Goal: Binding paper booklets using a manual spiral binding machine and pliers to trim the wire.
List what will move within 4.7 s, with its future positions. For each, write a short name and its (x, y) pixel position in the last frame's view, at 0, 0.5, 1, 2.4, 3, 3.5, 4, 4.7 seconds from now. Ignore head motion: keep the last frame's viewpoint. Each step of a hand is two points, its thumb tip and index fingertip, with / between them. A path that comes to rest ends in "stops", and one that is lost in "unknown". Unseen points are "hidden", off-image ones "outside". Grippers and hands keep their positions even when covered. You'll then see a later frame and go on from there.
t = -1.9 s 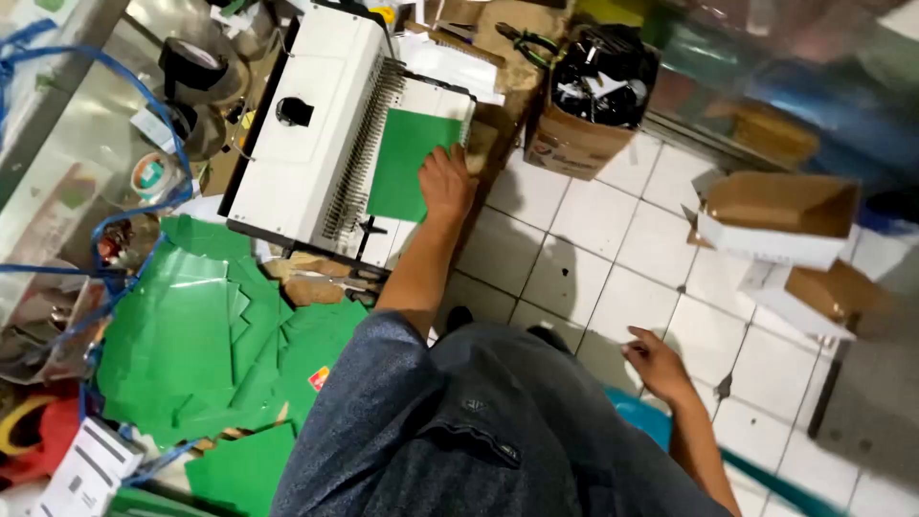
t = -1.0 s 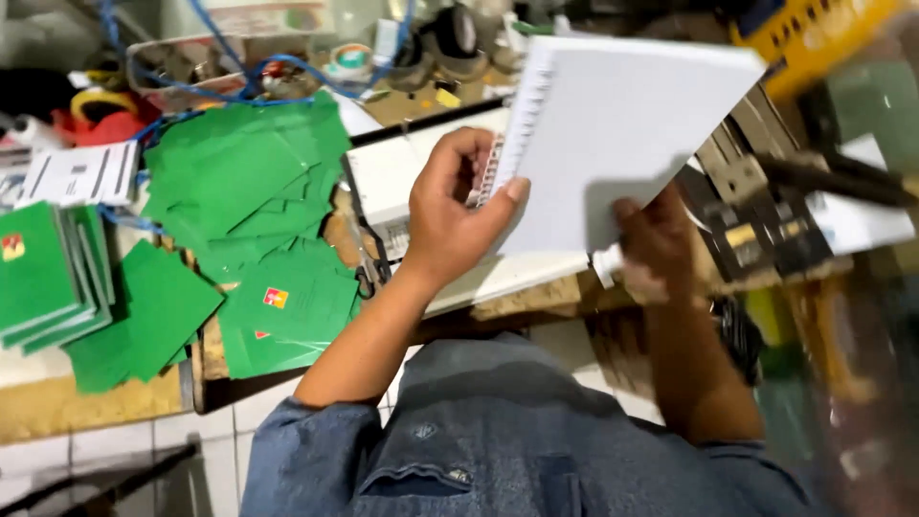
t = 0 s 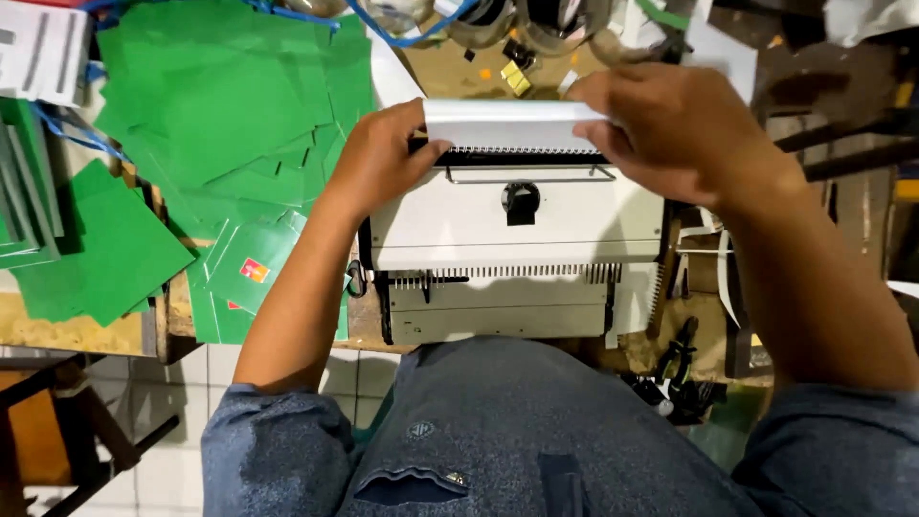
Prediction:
green wire-bound booklet: (510, 125) (495, 143) (523, 165) (525, 163) stops
black binding machine lever: hidden (780, 131) (780, 131) hidden (791, 268) (757, 255) (741, 259) (721, 277)
left hand: (437, 147)/(433, 133) (431, 166)/(441, 131) (427, 179)/(443, 143) (441, 184)/(458, 141) (431, 176)/(457, 143) (414, 178)/(453, 138) stops
right hand: (590, 115)/(588, 97) (560, 142)/(549, 127) (596, 131)/(570, 149) unknown

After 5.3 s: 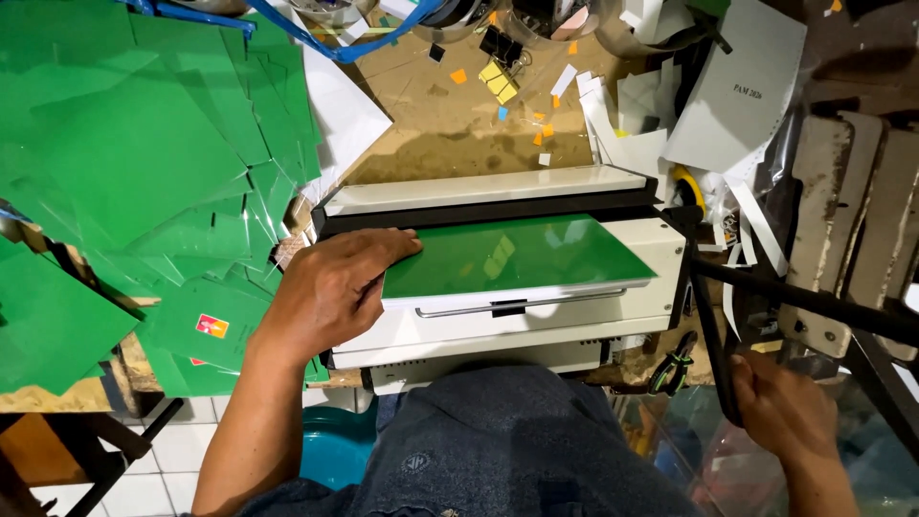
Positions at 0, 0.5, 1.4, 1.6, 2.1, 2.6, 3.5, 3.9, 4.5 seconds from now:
green wire-bound booklet: (514, 257) (511, 260) outside outside (668, 516) outside outside outside outside
black binding machine lever: (715, 345) (700, 342) outside outside outside outside hidden hidden hidden
left hand: (373, 279)/(412, 244) (373, 278)/(409, 245) outside outside outside outside outside outside outside
right hand: (741, 364)/(741, 369) (723, 362)/(724, 365) outside outside (697, 467)/(692, 391) (609, 451)/(606, 400) outside outside outside

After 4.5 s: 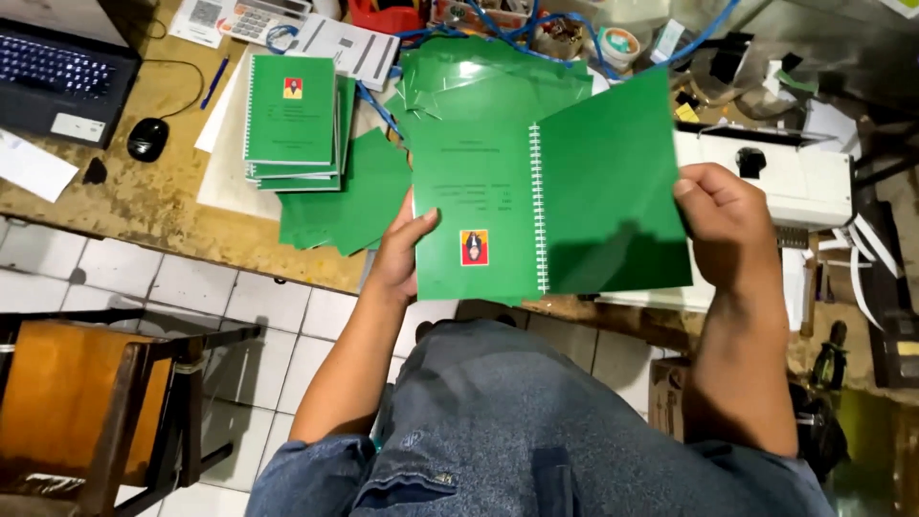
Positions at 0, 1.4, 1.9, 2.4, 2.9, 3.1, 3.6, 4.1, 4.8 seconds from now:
green wire-bound booklet: (543, 208) (436, 242) (299, 102) (294, 114) (226, 148) (180, 177) (113, 169) stops
stack of green bound booklets: (296, 121) (296, 121) (296, 121) (301, 133) (237, 164) (196, 190) (133, 182) (141, 189) (141, 189)
left hand: (435, 223)/(435, 178) (409, 253)/(421, 226) (197, 137)/(201, 134) (230, 83)/(257, 120) (140, 104)/(176, 135) (105, 136)/(142, 162) (44, 127)/(83, 157) (54, 158)/(16, 144) (60, 141)/(14, 129)
right hand: (678, 188)/(663, 193) (447, 243)/(436, 218) (329, 119)/(333, 116) (327, 91)/(337, 112) (254, 163)/(290, 169) (190, 184)/(249, 186) (111, 183)/(170, 186) (154, 104)/(177, 90) (107, 71)/(113, 76)

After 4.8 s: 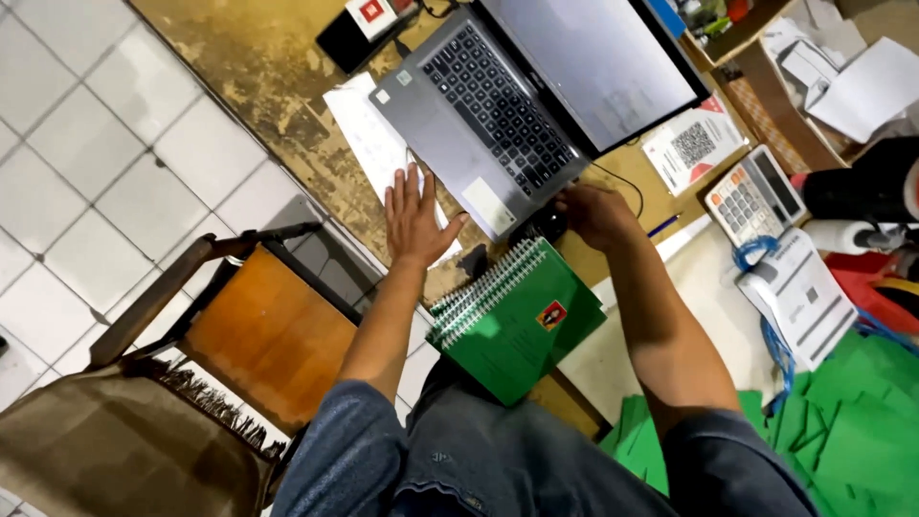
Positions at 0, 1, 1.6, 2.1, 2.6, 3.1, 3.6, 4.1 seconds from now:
green wire-bound booklet: (523, 323) (523, 323) (523, 323) (508, 301) (518, 305) (507, 299) stops
stack of green bound booklets: (517, 325) (517, 325) (517, 325) (501, 304) (514, 308) (502, 303) stops
gray laptop: (505, 103) (467, 69) (459, 59) stops
small pile of plain green sheets: (661, 438) (661, 438) (661, 438) (661, 438) (661, 438) (683, 425) (706, 446) (738, 458)
plain green cover sheet: hidden hidden hidden hidden (738, 461) (715, 450) (734, 460) (746, 456)
large cream paper sheet: (675, 330) (675, 330) (675, 330) (675, 330) (675, 330) (675, 330) (672, 337) (719, 360)
left hand: (469, 217)/(432, 173) (465, 215)/(433, 177) (456, 251)/(442, 221) (464, 309)/(455, 281) (524, 335)/(521, 304) (622, 389)/(623, 334) (669, 332)/(664, 302) (683, 407)/(702, 365)
right hand: (574, 186)/(571, 188) (522, 152)/(522, 147) (568, 374)/(545, 372) (507, 354)/(509, 330) (630, 465)/(624, 440) (660, 490)/(656, 486) (677, 492)/(677, 487) outside

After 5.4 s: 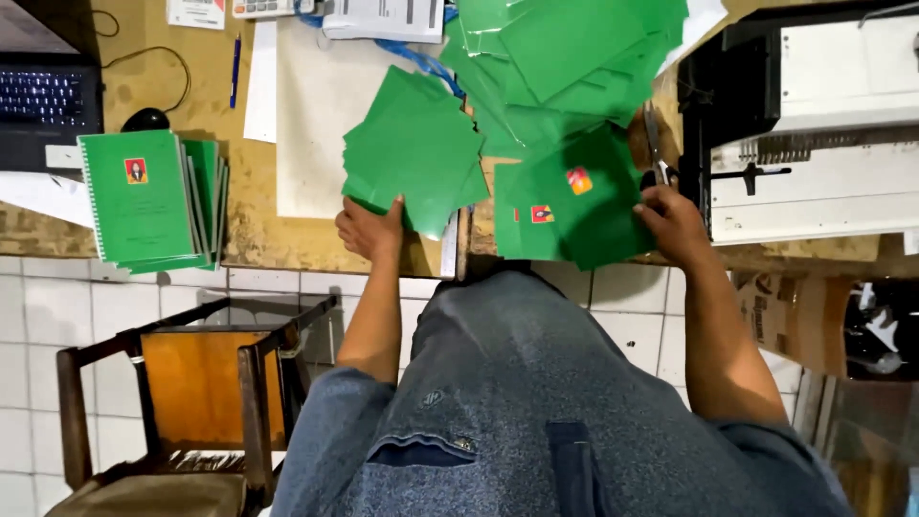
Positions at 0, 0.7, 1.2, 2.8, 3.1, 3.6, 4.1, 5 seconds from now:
green cover sheet with photo: (592, 194) (597, 122) (656, 47) (642, 169) (709, 187) (892, 237) outside outside
plain green cover sheet: (416, 155) (409, 159) (395, 118) (643, 152) (710, 174) (885, 235) outside outside
left hand: (401, 203)/(350, 198) (371, 219)/(360, 226) (329, 176)/(308, 162) (540, 263)/(560, 243) (616, 225)/(599, 183) (849, 230)/(866, 203) outside outside
right hand: (635, 210)/(639, 197) (614, 175)/(630, 153) (644, 136)/(674, 110) (598, 234)/(611, 211) (651, 259)/(675, 249) outside outside outside

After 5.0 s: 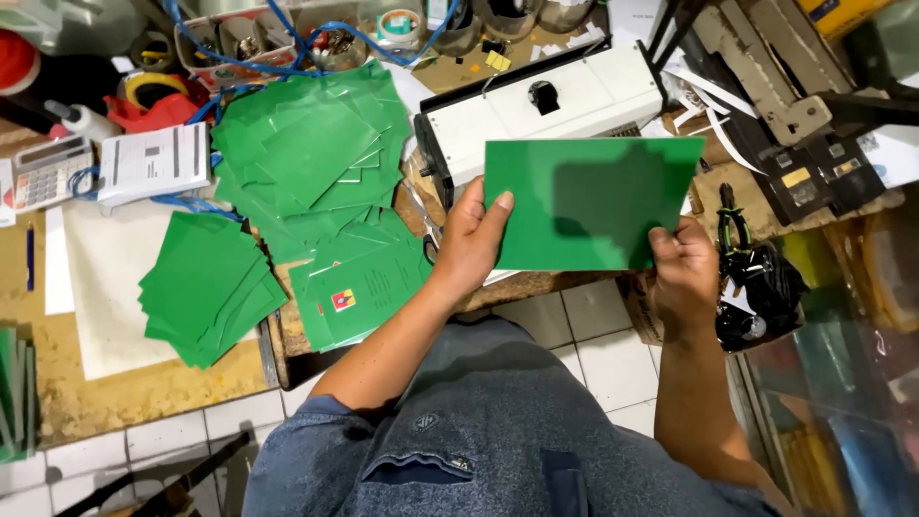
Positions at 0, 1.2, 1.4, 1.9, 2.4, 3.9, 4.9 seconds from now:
green cover sheet with photo: (586, 204) (567, 192) (568, 200) (572, 247) (576, 213) (562, 199) (561, 198)
plain green cover sheet: (586, 204) (567, 192) (568, 200) (572, 247) (576, 213) (562, 199) (561, 198)
left hand: (505, 200)/(513, 177) (488, 195)/(493, 170) (490, 201)/(495, 182) (523, 251)/(522, 241) (536, 261)/(526, 258) (572, 214)/(575, 198) (568, 214)/(574, 197)
right hand: (655, 227)/(659, 225) (649, 225)/(645, 223) (647, 239)/(641, 234) (631, 258)/(628, 256) (628, 210)/(623, 211) (604, 183)/(602, 186) (603, 183)/(601, 186)

